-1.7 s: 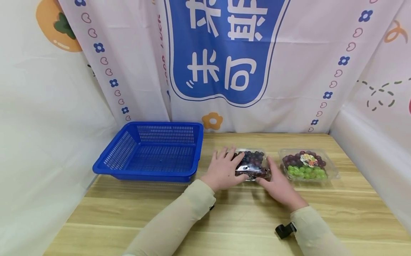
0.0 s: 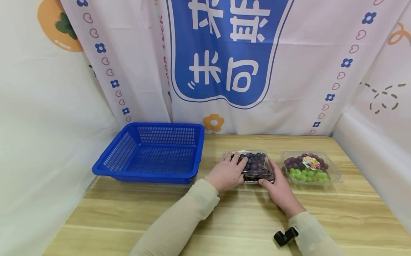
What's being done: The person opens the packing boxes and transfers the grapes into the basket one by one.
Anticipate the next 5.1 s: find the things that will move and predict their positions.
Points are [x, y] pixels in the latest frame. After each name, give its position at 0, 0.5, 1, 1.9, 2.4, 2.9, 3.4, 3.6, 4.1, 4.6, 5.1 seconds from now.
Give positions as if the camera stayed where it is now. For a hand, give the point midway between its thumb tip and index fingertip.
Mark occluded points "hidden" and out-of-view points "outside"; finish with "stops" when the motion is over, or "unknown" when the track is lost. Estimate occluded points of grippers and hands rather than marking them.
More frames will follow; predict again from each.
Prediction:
bunch of red grapes: [254, 174] [254, 174] [254, 174] [254, 174] [254, 174] [254, 174] [254, 174] [263, 174] stops
left hand: [240, 166] [240, 166] [240, 168] [235, 160] [236, 140] [240, 146] [255, 162] [256, 167] [257, 171] [257, 174] [257, 174]

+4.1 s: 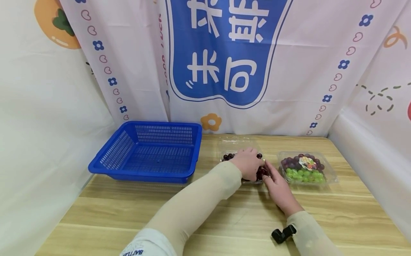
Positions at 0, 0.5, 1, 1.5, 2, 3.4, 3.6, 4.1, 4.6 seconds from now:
bunch of red grapes: [259, 174] [259, 174] [258, 172] [255, 164] [245, 142] [186, 126] [182, 133] [181, 148] [182, 152]
left hand: [254, 171] [254, 174] [254, 174] [251, 163] [244, 128] [184, 103] [181, 113] [182, 129] [181, 133]

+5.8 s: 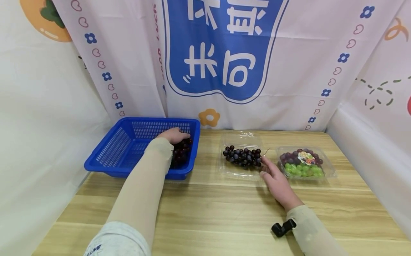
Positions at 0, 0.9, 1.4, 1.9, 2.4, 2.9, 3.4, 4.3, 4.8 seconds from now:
bunch of black grapes: [243, 156] [243, 156] [243, 156] [243, 156] [238, 154] [240, 163] [248, 161] [245, 142] [213, 117]
left hand: [179, 132] [200, 120] [229, 131] [250, 151] [252, 156] [250, 157] [250, 158] [249, 133] [218, 102]

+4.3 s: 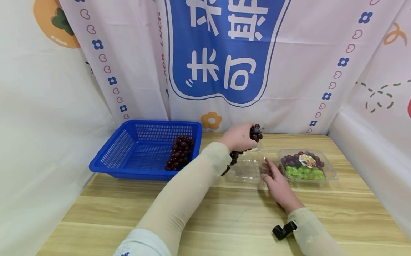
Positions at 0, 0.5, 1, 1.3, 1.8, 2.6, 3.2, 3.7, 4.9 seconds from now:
bunch of black grapes: [245, 144] [214, 119] [181, 117] [167, 129] [165, 143] [167, 151] stops
left hand: [249, 136] [219, 105] [184, 97] [168, 113] [163, 134] [163, 138] [164, 136] [169, 127] [265, 137]

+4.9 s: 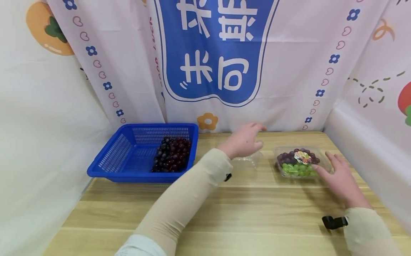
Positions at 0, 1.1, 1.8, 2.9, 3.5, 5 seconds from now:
clear clamshell box with fruit sticker: [301, 163] [296, 161] [293, 160] [293, 160] [288, 155] [285, 156]
left hand: [259, 136] [291, 163] [288, 160] [282, 159] [276, 131] [288, 165]
right hand: [314, 156] [302, 162] [307, 161] [312, 161] [308, 162] [306, 161]

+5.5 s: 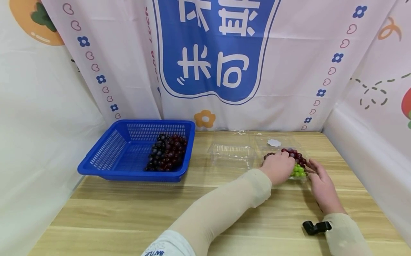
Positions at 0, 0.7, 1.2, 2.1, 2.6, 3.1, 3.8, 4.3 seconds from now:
bunch of green grapes: [295, 171] [296, 150] [274, 115] [197, 100] [146, 108] [146, 133] [148, 153] hidden
left hand: [284, 165] [282, 143] [264, 104] [199, 89] [145, 105] [142, 129] [145, 135] [177, 116]

